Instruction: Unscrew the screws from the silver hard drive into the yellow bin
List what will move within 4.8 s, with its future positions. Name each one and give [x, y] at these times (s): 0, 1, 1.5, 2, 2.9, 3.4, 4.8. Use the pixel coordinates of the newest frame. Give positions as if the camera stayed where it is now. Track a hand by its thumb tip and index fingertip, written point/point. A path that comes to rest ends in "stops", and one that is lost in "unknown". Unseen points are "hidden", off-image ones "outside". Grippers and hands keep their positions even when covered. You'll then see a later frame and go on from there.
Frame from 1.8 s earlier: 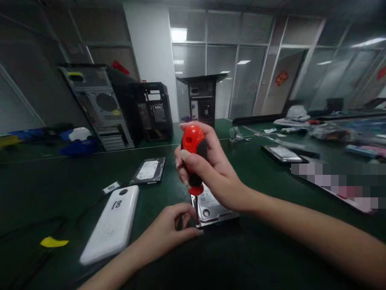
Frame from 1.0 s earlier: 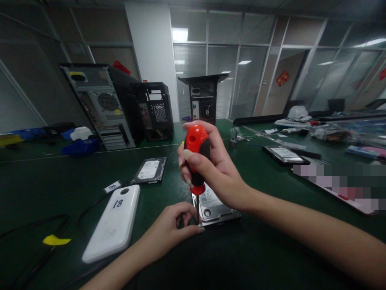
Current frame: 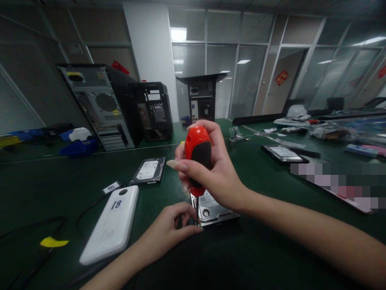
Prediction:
right hand: [175, 169]/[190, 132] [184, 152]/[181, 125] [185, 152]/[182, 125] [186, 151]/[184, 123] [184, 155]/[182, 123] [180, 160]/[184, 133] [173, 163]/[188, 133]

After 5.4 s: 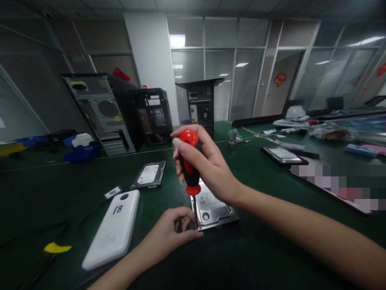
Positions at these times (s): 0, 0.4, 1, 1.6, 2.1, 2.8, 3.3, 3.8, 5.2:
red and black screwdriver: [192, 177] [194, 178] [191, 178] [193, 182] [197, 184] [196, 190] [199, 187] [199, 185] [190, 184]
right hand: [178, 145]/[174, 136] [173, 155]/[178, 140] [181, 141]/[174, 138] [170, 152]/[175, 140] [172, 158]/[183, 145] [190, 135]/[182, 145] [176, 150]/[185, 145] [167, 157]/[179, 153] [171, 144]/[161, 155]

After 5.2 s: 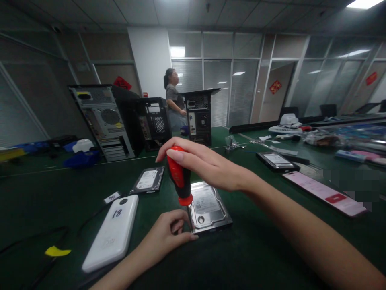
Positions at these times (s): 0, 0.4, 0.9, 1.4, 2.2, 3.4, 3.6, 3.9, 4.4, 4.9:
red and black screwdriver: [183, 185] [188, 186] [191, 186] [191, 187] [186, 187] [183, 190] [186, 183] [185, 187] [188, 191] [186, 190]
right hand: [168, 153]/[160, 162] [174, 153]/[169, 157] [181, 163]/[170, 163] [177, 175]/[183, 163] [170, 164]/[163, 153] [167, 157]/[158, 157] [165, 152]/[175, 159] [165, 166]/[178, 163] [163, 176]/[187, 166] [157, 172]/[181, 167]

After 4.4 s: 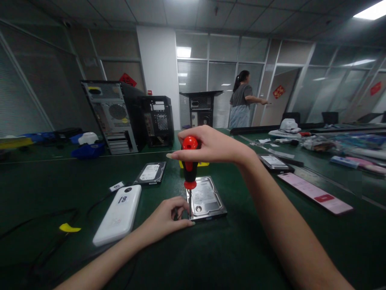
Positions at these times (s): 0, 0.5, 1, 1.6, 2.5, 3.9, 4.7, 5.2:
right hand: [170, 160]/[190, 156] [166, 157]/[184, 157] [168, 156]/[171, 159] [174, 139]/[177, 154] [173, 150]/[165, 148] [172, 152]/[181, 156] [172, 151]/[182, 155] [171, 143]/[175, 149]

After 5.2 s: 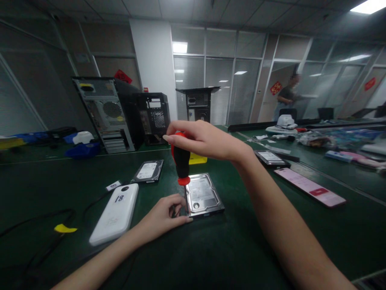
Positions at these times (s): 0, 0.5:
right hand: [164, 140]/[170, 146] [160, 144]/[184, 151]

